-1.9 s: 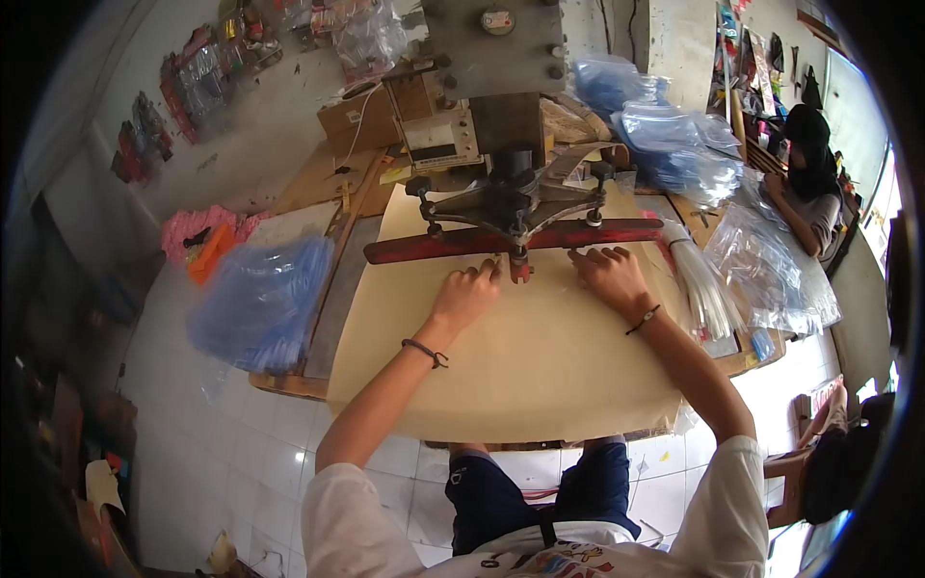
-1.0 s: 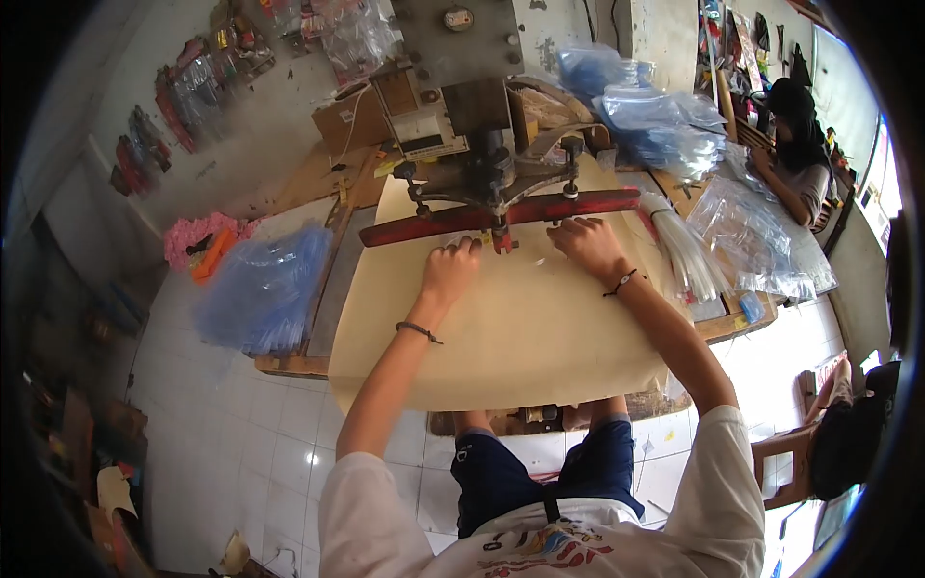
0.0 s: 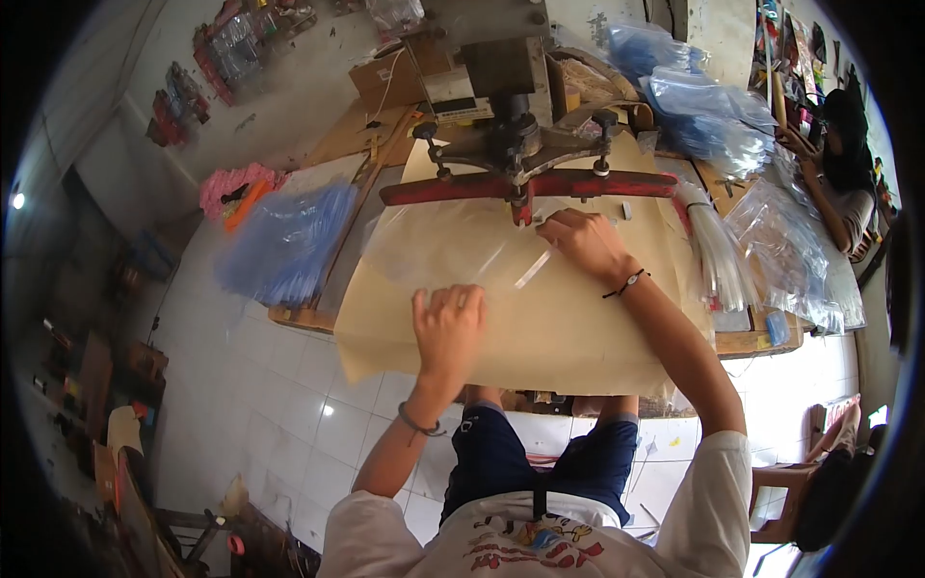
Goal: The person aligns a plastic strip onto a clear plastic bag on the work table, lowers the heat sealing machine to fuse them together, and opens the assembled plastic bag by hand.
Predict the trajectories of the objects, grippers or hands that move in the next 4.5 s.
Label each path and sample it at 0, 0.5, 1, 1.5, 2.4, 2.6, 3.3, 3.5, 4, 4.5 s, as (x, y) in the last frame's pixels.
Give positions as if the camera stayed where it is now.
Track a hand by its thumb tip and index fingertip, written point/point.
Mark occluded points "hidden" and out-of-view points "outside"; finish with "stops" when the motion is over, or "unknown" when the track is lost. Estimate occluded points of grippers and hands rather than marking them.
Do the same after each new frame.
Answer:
clear plastic bag: (438, 263) (452, 319) (506, 359) (550, 416) (554, 361) (563, 365) (852, 165) (811, 209) (780, 241) (780, 241)
clear plastic strip: (533, 269) (596, 283) (562, 329) (527, 413) (569, 277) hidden hidden hidden hidden hidden
left hand: (481, 299)/(477, 297) (515, 386)/(495, 336) (476, 318)/(441, 289) (477, 393)/(495, 388) (466, 304)/(489, 293) (475, 284)/(505, 282) (520, 321)/(519, 286) (520, 323)/(519, 288) (575, 358)/(602, 303) (570, 355)/(621, 306)
right hand: (553, 238)/(546, 233) (553, 256)/(544, 242) (560, 322)/(559, 300) (555, 462)/(481, 387) (612, 329)/(615, 288) (631, 332)/(639, 303) (862, 214)/(872, 198) (811, 249)/(819, 244) (717, 283)/(720, 267) (584, 282)/(574, 254)

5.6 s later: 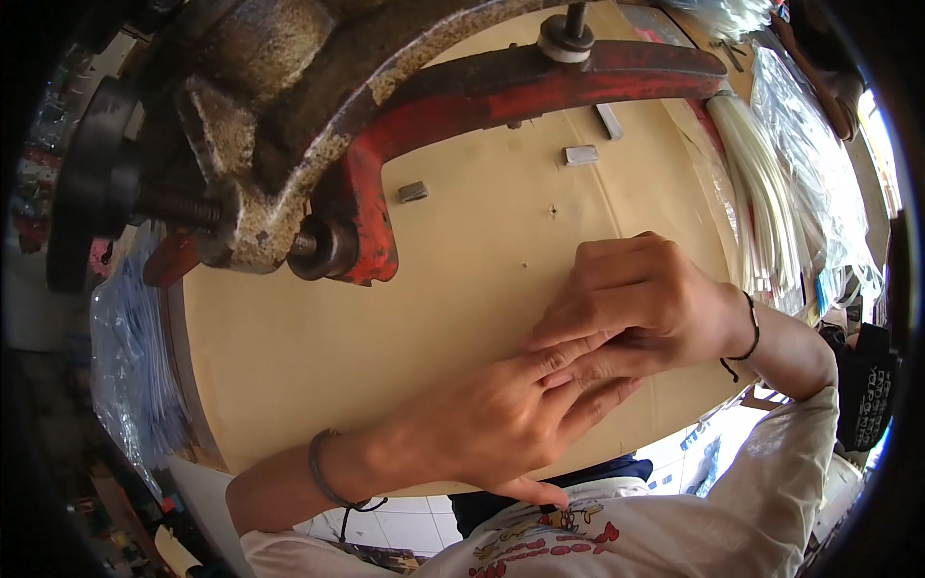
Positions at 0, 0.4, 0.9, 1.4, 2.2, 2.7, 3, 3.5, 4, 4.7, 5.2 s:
left hand: (559, 492)/(623, 380) (575, 465)/(607, 384) (591, 449)/(607, 381) (587, 450)/(609, 382) (588, 451)/(611, 384) (587, 450)/(615, 384) (586, 446)/(622, 380) (577, 447)/(626, 378) (583, 439)/(606, 376) (582, 433)/(592, 376) (570, 412)/(584, 383)
right hand: (570, 370)/(539, 340) (568, 382)/(545, 351) (569, 375)/(567, 343) (567, 380)/(576, 342) (557, 379)/(575, 342) (560, 368)/(567, 345) (580, 315)/(568, 314) (586, 293)/(571, 302) (562, 356)/(544, 338) (565, 384)/(542, 359) (569, 386)/(551, 368)

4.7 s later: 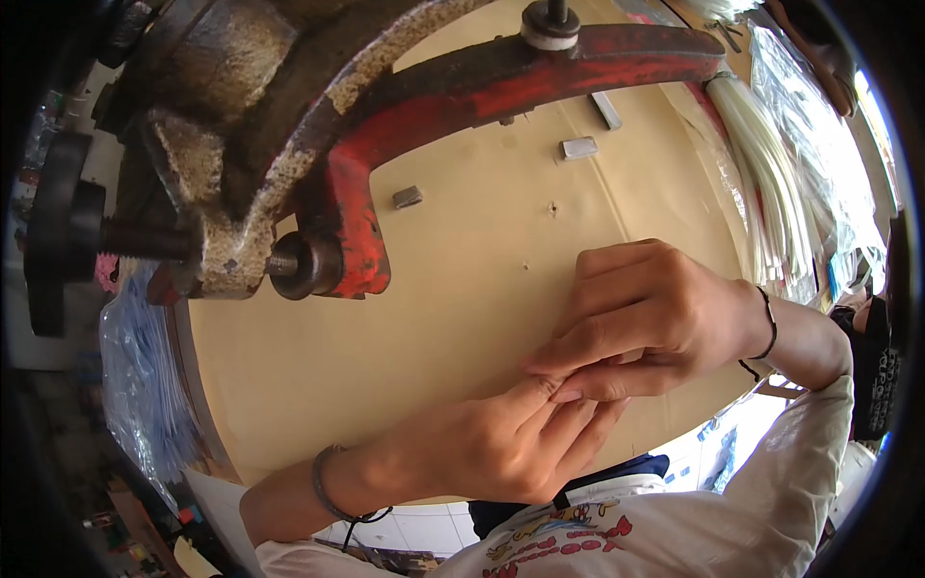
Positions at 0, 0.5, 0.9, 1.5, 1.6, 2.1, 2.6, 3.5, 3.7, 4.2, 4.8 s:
left hand: (588, 440)/(598, 380) (576, 418)/(589, 388) (582, 419)/(583, 392) (576, 427)/(573, 403) (576, 427)/(570, 404) (581, 443)/(566, 404) (575, 425)/(559, 412) (575, 422)/(559, 412) (575, 420)/(559, 409) (572, 422)/(559, 409) (582, 431)/(564, 410)
right hand: (567, 391)/(541, 367) (571, 393)/(552, 376) (584, 388)/(562, 379) (589, 378)/(564, 376) (590, 379)/(563, 374) (592, 396)/(571, 388) (587, 404)/(537, 412) (588, 403)/(534, 410) (588, 399)/(526, 403) (590, 394)/(530, 405) (585, 396)/(525, 385)

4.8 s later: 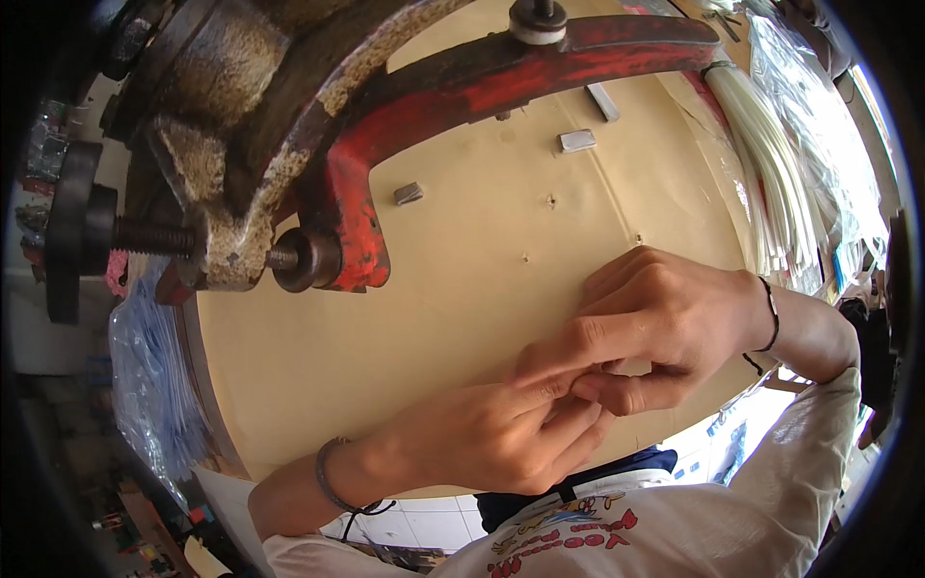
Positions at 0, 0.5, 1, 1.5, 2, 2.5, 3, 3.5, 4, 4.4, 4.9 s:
left hand: (584, 424)/(566, 404) (597, 434)/(563, 408) (599, 430)/(573, 410) (597, 431)/(579, 412) (606, 429)/(590, 409) (596, 426)/(588, 402) (599, 425)/(593, 403) (604, 423)/(594, 409) (601, 425)/(590, 411) (595, 421)/(574, 413) (600, 419)/(579, 413)
right hand: (584, 388)/(523, 377) (569, 412)/(541, 388) (573, 417)/(578, 381) (583, 417)/(562, 388) (575, 421)/(556, 388) (575, 410)/(559, 387) (571, 406)/(556, 377) (575, 411)/(557, 372) (572, 406)/(559, 375) (573, 405)/(558, 389) (570, 405)/(547, 395)

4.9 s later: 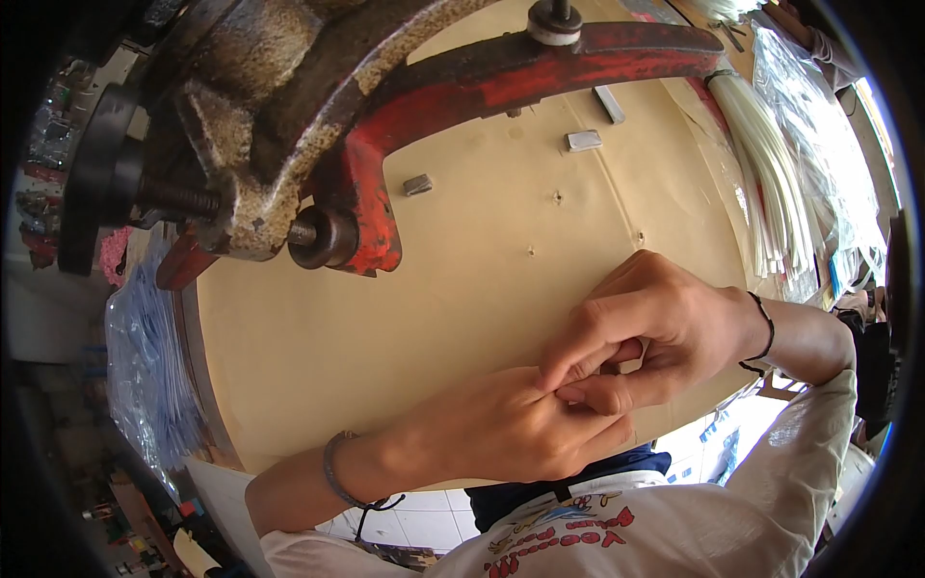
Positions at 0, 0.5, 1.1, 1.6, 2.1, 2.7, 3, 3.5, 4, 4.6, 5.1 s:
left hand: (601, 413)/(580, 406) (610, 414)/(588, 400) (602, 413)/(588, 404) (602, 415)/(586, 399) (590, 411)/(585, 395) (579, 413)/(524, 427) (579, 414)/(515, 432) (559, 410)/(511, 429) (555, 428)/(525, 409) (555, 411)/(514, 429) (557, 409)/(519, 430)
right hand: (573, 395)/(552, 384) (576, 387)/(544, 354) (572, 389)/(551, 358) (569, 392)/(546, 346) (572, 358)/(544, 317) (602, 330)/(589, 326) (591, 337)/(592, 341) (578, 390)/(541, 373) (572, 408)/(516, 352) (571, 411)/(512, 357) (583, 408)/(536, 362)

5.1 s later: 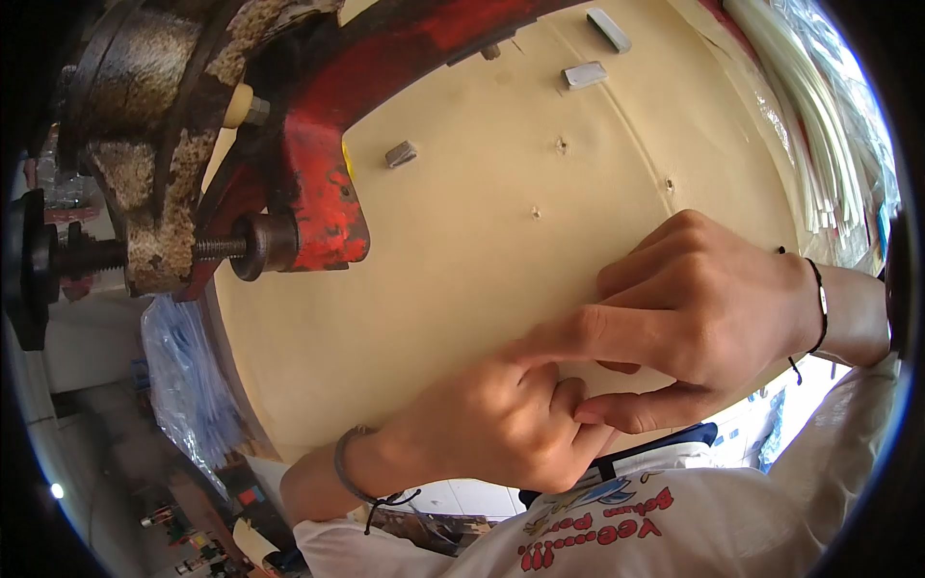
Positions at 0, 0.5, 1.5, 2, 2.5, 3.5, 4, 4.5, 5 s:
left hand: (577, 393)/(536, 416) (605, 406)/(566, 399) (583, 358)/(512, 398) (590, 391)/(514, 426) (575, 381)/(506, 418) (608, 388)/(592, 306) (606, 384)/(582, 322) (571, 383)/(514, 416) (607, 374)/(574, 311)
right hand: (602, 396)/(542, 346) (603, 408)/(529, 352) (636, 310)/(652, 310) (626, 390)/(629, 381) (623, 391)/(619, 380) (650, 371)/(692, 371) (655, 382)/(690, 378) (647, 398)/(699, 386) (611, 368)/(646, 357)

